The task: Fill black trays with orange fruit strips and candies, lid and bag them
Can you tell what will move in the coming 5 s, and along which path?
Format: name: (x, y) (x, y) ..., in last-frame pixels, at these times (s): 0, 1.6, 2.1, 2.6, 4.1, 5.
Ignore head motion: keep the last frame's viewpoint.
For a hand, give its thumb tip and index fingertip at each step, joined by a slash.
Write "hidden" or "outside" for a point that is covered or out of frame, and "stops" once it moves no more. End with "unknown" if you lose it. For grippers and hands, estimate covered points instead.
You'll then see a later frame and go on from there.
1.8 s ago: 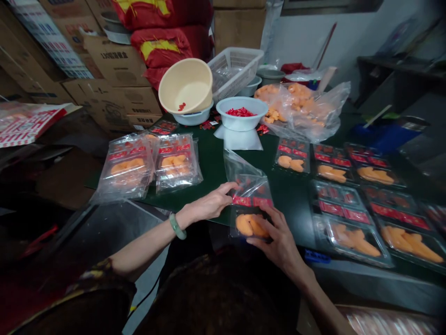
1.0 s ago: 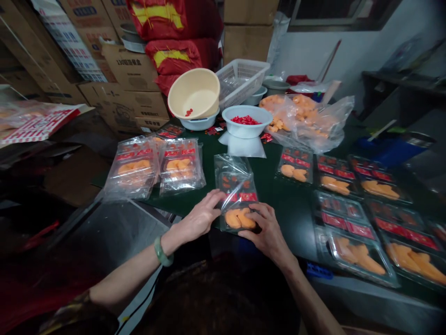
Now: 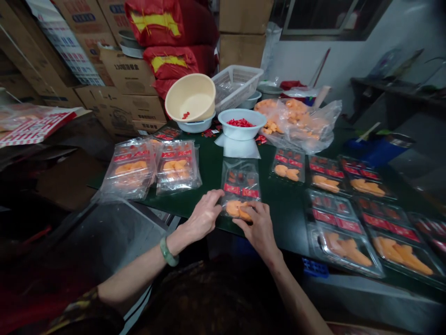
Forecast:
black tray of orange fruit strips and candies: (242, 195) (220, 173) (177, 163) (176, 159) stops
clear plastic bag: (241, 189) (219, 176) (177, 164) stops
black tray of orange fruit strips and candies: (289, 166) (289, 166) (289, 166) (289, 166) (286, 163) (264, 208)
left hand: (216, 210)/(220, 215) (208, 182)/(204, 190) (161, 189)/(160, 184) (148, 153)/(149, 150) (253, 156)/(250, 154) (252, 150)/(242, 153)
right hand: (236, 217)/(239, 210) (246, 200)/(243, 186) (195, 177)/(187, 165) (197, 164)/(200, 152) (292, 158)/(290, 159) (273, 187)/(269, 181)

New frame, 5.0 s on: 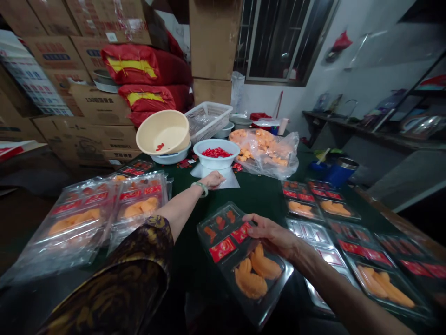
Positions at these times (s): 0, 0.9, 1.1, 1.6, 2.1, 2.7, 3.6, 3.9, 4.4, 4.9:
black tray of orange fruit strips and candies: (242, 258) outside outside outside outside outside outside (251, 314) (231, 273) (222, 252)
clear plastic bag: hidden (248, 220) (247, 226) (252, 228) (250, 230) (246, 231) (247, 230) (237, 234) (222, 224) (218, 223)
left hand: (229, 181)/(219, 185) (237, 247)/(239, 248) (245, 259)/(236, 258) (243, 259)/(241, 268) (248, 258)/(241, 259) (256, 267)/(257, 272) (226, 257)/(233, 260) (218, 272)/(227, 269) (206, 254)/(208, 260) (197, 266)/(208, 269)
right hand: (248, 232)/(245, 220) (278, 312)/(280, 308) (279, 319)/(279, 315) (290, 323)/(287, 318) outside/(279, 327) (286, 313)/(277, 272) (283, 307)/(279, 271) (268, 289)/(271, 264) outside/(235, 288) (223, 313)/(222, 270)

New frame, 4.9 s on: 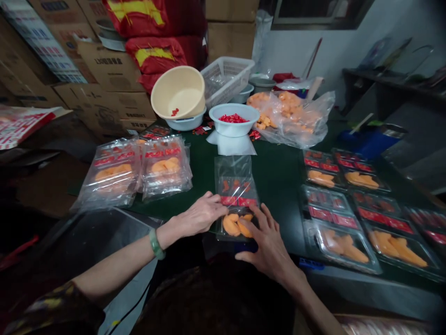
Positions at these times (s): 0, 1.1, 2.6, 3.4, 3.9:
black tray of orange fruit strips and candies: (237, 207) (235, 201) (219, 193) (233, 193) (200, 154)
clear plastic bag: (235, 181) (236, 185) (220, 194) (233, 191) (202, 155)
left hand: (216, 214)/(226, 217) (220, 219)/(220, 219) (191, 231)/(195, 220) (214, 205)/(217, 220) (167, 174)/(174, 179)
right hand: (237, 249)/(237, 219) (224, 228)/(231, 218) (208, 221)/(209, 217) (222, 224)/(228, 238) (175, 197)/(187, 207)

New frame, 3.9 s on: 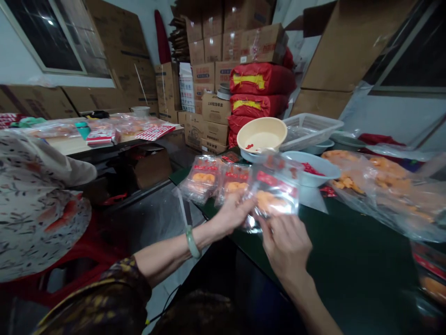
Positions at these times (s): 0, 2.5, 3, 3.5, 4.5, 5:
black tray of orange fruit strips and candies: (275, 189) (224, 178) stops
clear plastic bag: (275, 191) (223, 180) stops
black tray of orange fruit strips and candies: (432, 274) (353, 214) (361, 291) (331, 263) outside outside
clear plastic bag: hidden hidden hidden hidden (330, 240) (321, 241)
left hand: (260, 197)/(258, 202) (301, 185)/(290, 187) (303, 197)/(303, 192) (312, 202)/(304, 199) (319, 283)/(327, 294) (294, 248)/(291, 252)
right hand: (261, 218)/(266, 231) (344, 193)/(339, 189) (390, 256)/(378, 258) (363, 238)/(355, 236) outside/(364, 321) outside/(348, 305)

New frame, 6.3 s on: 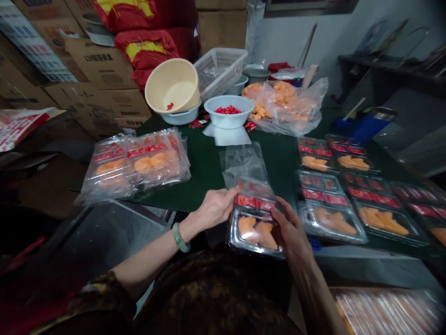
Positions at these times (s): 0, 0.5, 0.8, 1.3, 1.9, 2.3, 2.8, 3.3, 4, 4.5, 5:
black tray of orange fruit strips and candies: (255, 216) (240, 205) (238, 185) (223, 170) (211, 174) (210, 173) (205, 168) stops
clear plastic bag: (242, 167) (236, 169) (232, 172) (223, 169) (212, 176) (211, 175) (205, 170) (206, 173) stops
black tray of orange fruit strips and candies: (329, 206) (329, 206) (329, 206) (329, 206) (329, 206) (329, 206) (329, 206) (316, 200) (322, 205) (301, 264) (281, 261)
clear plastic bag: (254, 165) (254, 165) (254, 165) (254, 165) (236, 169) (233, 166) (251, 166) (251, 166) (252, 165) (253, 164) (259, 169)
left hand: (231, 199)/(239, 191) (219, 196)/(226, 193) (220, 203)/(227, 201) (209, 205)/(221, 197) (213, 192)/(216, 192) (213, 189)/(216, 189) (228, 194)/(228, 184) (315, 216)/(312, 213) (261, 199)/(267, 195) (246, 190)/(250, 184) (261, 188)/(254, 192)
right hand: (270, 205)/(275, 196) (248, 235)/(245, 213) (243, 208)/(244, 195) (226, 186)/(230, 185) (237, 196)/(227, 197) (242, 169)/(243, 167) (283, 160)/(286, 157) (337, 202)/(346, 201) (345, 196)/(357, 197) (319, 234)/(313, 231) (301, 236)/(296, 231)

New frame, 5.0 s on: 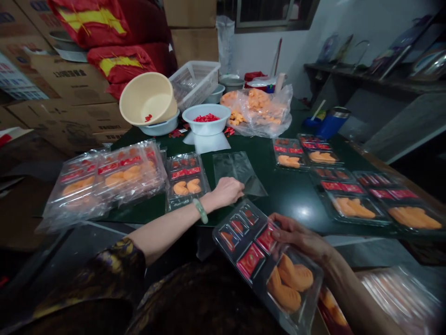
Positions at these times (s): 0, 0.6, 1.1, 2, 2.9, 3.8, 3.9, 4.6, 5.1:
black tray of orange fruit strips and candies: (267, 262) (275, 249) (275, 250) (249, 218) (228, 179) (179, 174) (183, 169) stops
clear plastic bag: (238, 173) (245, 179) (254, 179) (240, 180) (227, 177) (179, 175) (184, 171) stops
black tray of orange fruit strips and candies: (288, 154) (288, 154) (288, 154) (288, 154) (288, 154) (288, 154) (288, 154) (265, 157) (252, 169)
left hand: (240, 192)/(234, 196) (248, 204)/(255, 209) (239, 198)/(237, 206) (219, 214)/(233, 202) (227, 214)/(235, 200) (185, 195)/(192, 191) (215, 186)/(219, 183) (250, 172)/(253, 167) (216, 151)/(215, 148)
right hand: (273, 234)/(271, 230) (280, 227)/(274, 206) (287, 229)/(278, 209) (256, 248)/(256, 214) (237, 199)/(238, 204) (207, 187)/(205, 172) (246, 160)/(244, 153) (271, 152)/(273, 154) (255, 160)/(260, 162)

